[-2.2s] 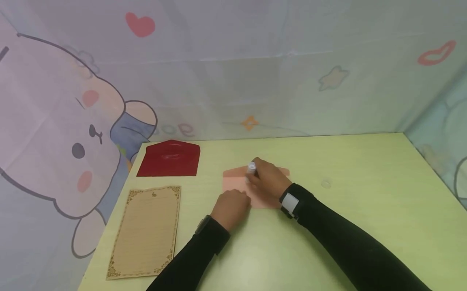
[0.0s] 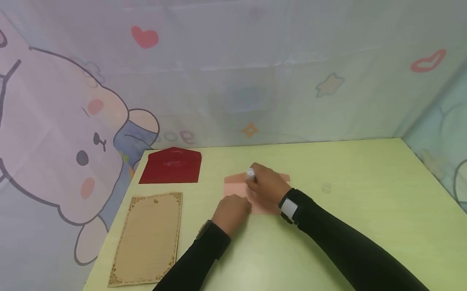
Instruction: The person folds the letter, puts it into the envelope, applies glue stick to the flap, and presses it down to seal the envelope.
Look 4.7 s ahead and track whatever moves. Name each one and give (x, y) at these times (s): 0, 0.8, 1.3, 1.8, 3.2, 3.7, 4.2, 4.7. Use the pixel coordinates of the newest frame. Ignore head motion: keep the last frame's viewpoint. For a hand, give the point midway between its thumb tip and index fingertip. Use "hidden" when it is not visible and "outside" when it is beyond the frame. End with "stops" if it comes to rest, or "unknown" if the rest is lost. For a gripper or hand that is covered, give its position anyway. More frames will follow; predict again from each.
white glue stick: (251, 175) (272, 174) (269, 178) (258, 189) (253, 188) stops
left hand: (246, 206) (248, 205) (274, 182) (266, 185) (260, 179) (261, 181) (262, 185) (260, 178)
right hand: (257, 176) (274, 176) (280, 176) (265, 198) (261, 196) (263, 196) (263, 198) (263, 192)

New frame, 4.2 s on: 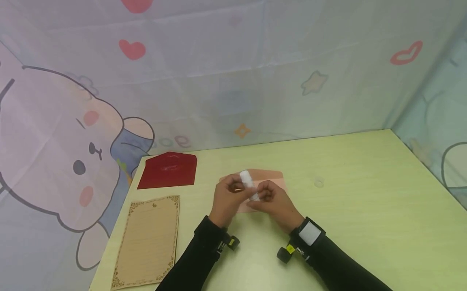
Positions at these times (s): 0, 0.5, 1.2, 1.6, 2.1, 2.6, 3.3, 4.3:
white glue stick: (250, 185) (247, 186) (248, 184) (250, 184) (294, 180) (309, 184) stops
left hand: (256, 182) (253, 176) (255, 181) (257, 181) (246, 175) (235, 175) (249, 183) (235, 193)
right hand: (258, 195) (257, 189) (258, 192) (257, 193) (299, 185) (314, 195) (269, 184) (281, 187)

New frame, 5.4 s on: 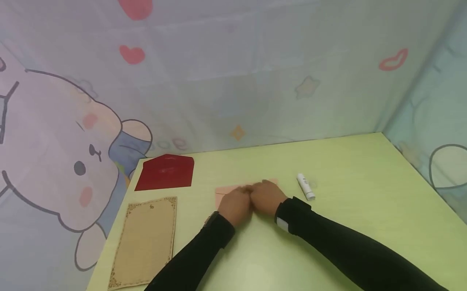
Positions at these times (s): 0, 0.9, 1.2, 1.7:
pink envelope: (247, 193) (247, 195) (245, 183) (245, 168)
right hand: (260, 192) (272, 203) (267, 199) (264, 184)

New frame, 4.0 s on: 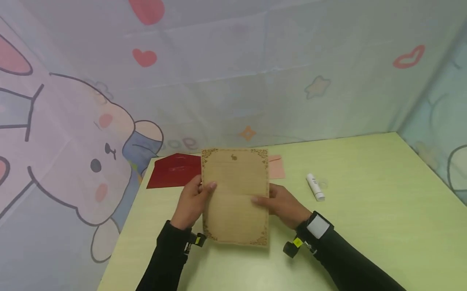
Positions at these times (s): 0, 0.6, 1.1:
tan letter paper: hidden (257, 196) (243, 192)

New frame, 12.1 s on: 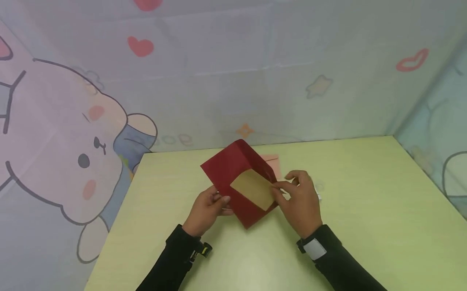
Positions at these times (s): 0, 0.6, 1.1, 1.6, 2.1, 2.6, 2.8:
tan letter paper: hidden (267, 164) (257, 167) (252, 172) (249, 173) stops

